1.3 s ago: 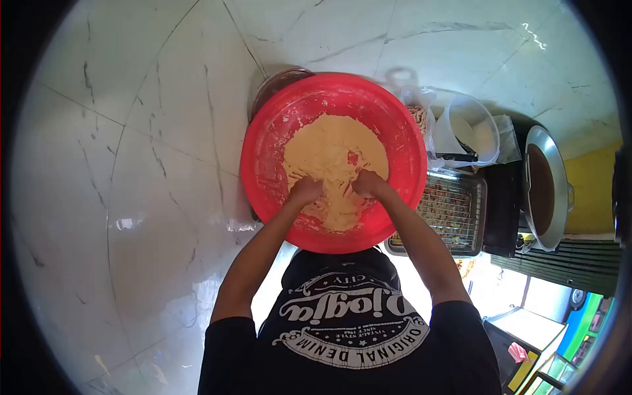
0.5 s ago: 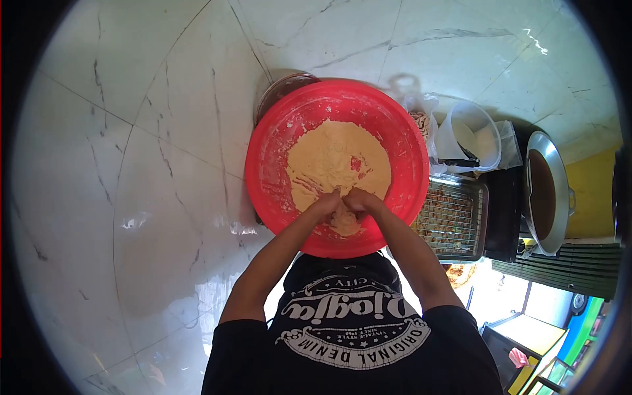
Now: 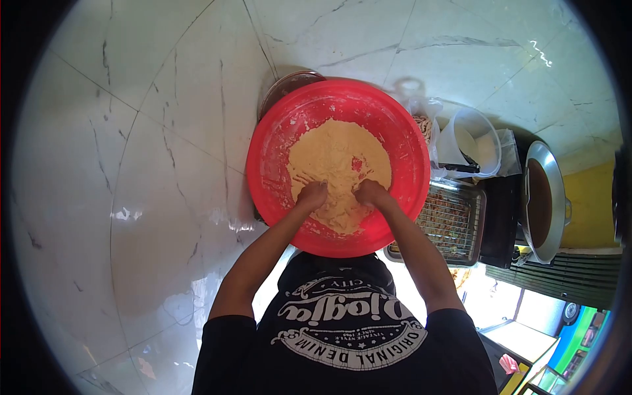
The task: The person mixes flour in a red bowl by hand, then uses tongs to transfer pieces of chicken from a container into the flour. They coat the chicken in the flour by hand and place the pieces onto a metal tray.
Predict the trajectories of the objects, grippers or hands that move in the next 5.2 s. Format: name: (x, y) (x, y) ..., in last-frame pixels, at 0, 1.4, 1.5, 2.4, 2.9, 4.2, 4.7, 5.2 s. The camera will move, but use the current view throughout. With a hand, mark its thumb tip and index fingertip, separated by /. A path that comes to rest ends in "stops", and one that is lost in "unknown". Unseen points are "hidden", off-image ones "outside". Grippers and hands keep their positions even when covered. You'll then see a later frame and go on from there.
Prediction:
left hand: (326, 176)/(322, 193) (343, 201)/(338, 209) (340, 202)/(338, 208) (331, 176)/(326, 189) (331, 184)/(325, 201) (325, 172)/(321, 185) (335, 184)/(337, 203) (337, 182)/(341, 204)
right hand: (352, 189)/(363, 194) (347, 205)/(350, 206) (354, 197)/(353, 203) (345, 185)/(350, 187) (356, 195)/(361, 199) (348, 208)/(356, 204) (343, 192)/(346, 201) (340, 195)/(345, 205)

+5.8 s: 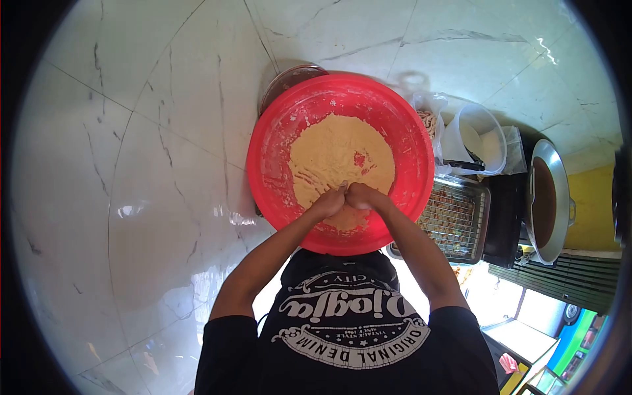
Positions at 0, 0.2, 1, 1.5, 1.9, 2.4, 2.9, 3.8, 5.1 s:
left hand: (344, 181)/(341, 195) (330, 179)/(329, 195) (330, 190)/(329, 194) (344, 180)/(346, 201) (341, 182)/(344, 198) (341, 176)/(337, 184) (330, 176)/(329, 198) (336, 182)/(333, 203) (342, 206)/(337, 204)
right hand: (344, 194)/(349, 197) (360, 182)/(366, 187) (364, 192)/(365, 184) (354, 187)/(354, 196) (342, 198)/(348, 205) (353, 188)/(360, 186) (356, 195)/(360, 200) (352, 200)/(361, 204) (361, 210)/(356, 205)

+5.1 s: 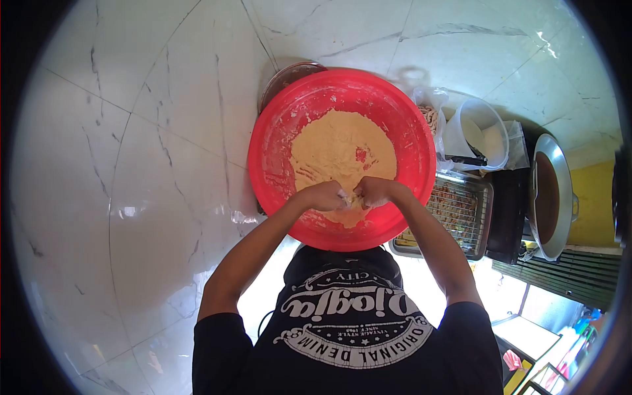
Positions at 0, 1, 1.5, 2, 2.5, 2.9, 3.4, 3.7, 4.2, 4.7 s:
left hand: (344, 202)/(339, 200) (344, 188)/(342, 199) (336, 173)/(333, 181) (345, 198)/(337, 200) (347, 209)/(342, 203) (341, 178)/(340, 196) (331, 169)/(329, 177) (341, 192)/(341, 194) (347, 216)/(340, 207) (337, 208)/(331, 192)
right hand: (363, 206)/(358, 201) (343, 187)/(351, 197) (355, 174)/(359, 181) (362, 187)/(370, 188) (358, 192)/(354, 193) (349, 194)/(353, 201) (350, 176)/(356, 185) (348, 194)/(354, 198) (344, 202)/(350, 205) (360, 200)/(357, 190)

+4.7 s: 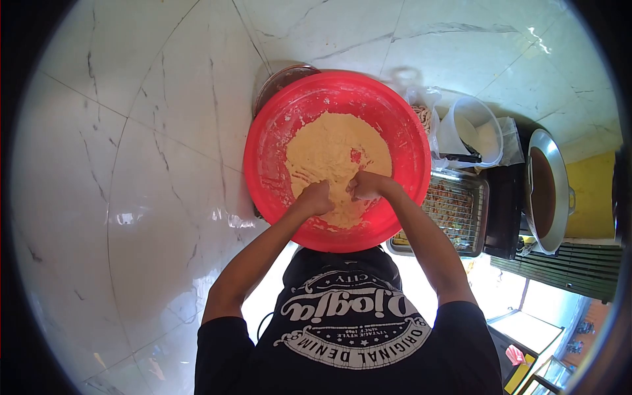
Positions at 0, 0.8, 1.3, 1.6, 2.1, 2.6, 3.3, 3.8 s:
left hand: (334, 209)/(327, 194) (335, 208)/(330, 201) (337, 205)/(335, 202) (335, 194)/(331, 199) (331, 188)/(326, 198) (340, 179)/(340, 197) (329, 190)/(328, 198) (343, 203)/(338, 204)
right hand: (356, 202)/(353, 191) (346, 216)/(342, 198) (354, 207)/(348, 197) (347, 197)/(351, 199) (354, 191)/(362, 196) (349, 186)/(354, 196) (355, 193)/(365, 193) (354, 190)/(356, 196)

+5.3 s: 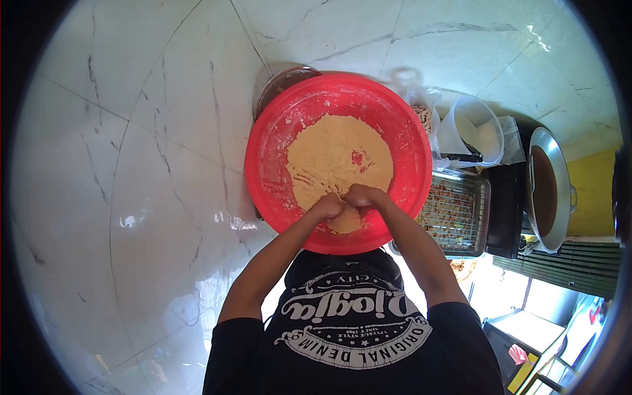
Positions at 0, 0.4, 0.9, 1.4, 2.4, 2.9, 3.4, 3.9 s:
left hand: (344, 209)/(338, 211) (342, 212)/(340, 203) (355, 209)/(346, 211) (327, 179)/(324, 179) (339, 186)/(339, 199) (336, 182)/(340, 199) (325, 171)/(324, 188) (334, 185)/(332, 196)
right hand: (343, 196)/(353, 202) (344, 184)/(348, 191) (342, 200)/(347, 209) (354, 206)/(352, 201) (343, 195)/(348, 202) (345, 194)/(351, 205) (351, 190)/(360, 194) (353, 194)/(360, 200)

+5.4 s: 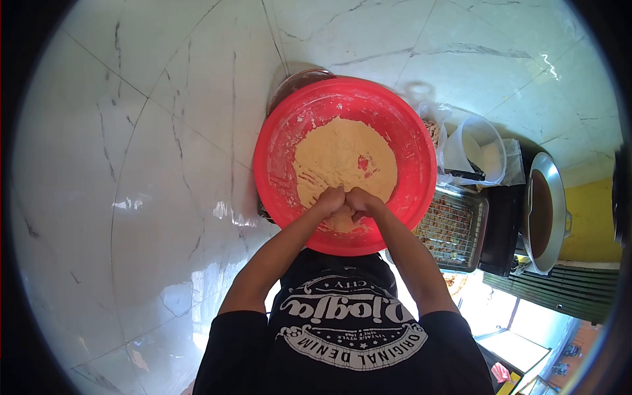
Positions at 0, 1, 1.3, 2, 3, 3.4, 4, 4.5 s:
left hand: (342, 183)/(339, 200) (325, 189)/(318, 192) (343, 194)/(341, 203) (328, 182)/(325, 192) (346, 187)/(343, 201) (337, 195)/(333, 204) (346, 196)/(342, 191) (348, 205)/(342, 194)
right hand: (338, 193)/(344, 204) (362, 195)/(369, 199) (347, 199)/(352, 202) (364, 190)/(369, 192) (350, 195)/(351, 201) (360, 193)/(367, 198) (358, 195)/(354, 189) (351, 196)/(351, 195)

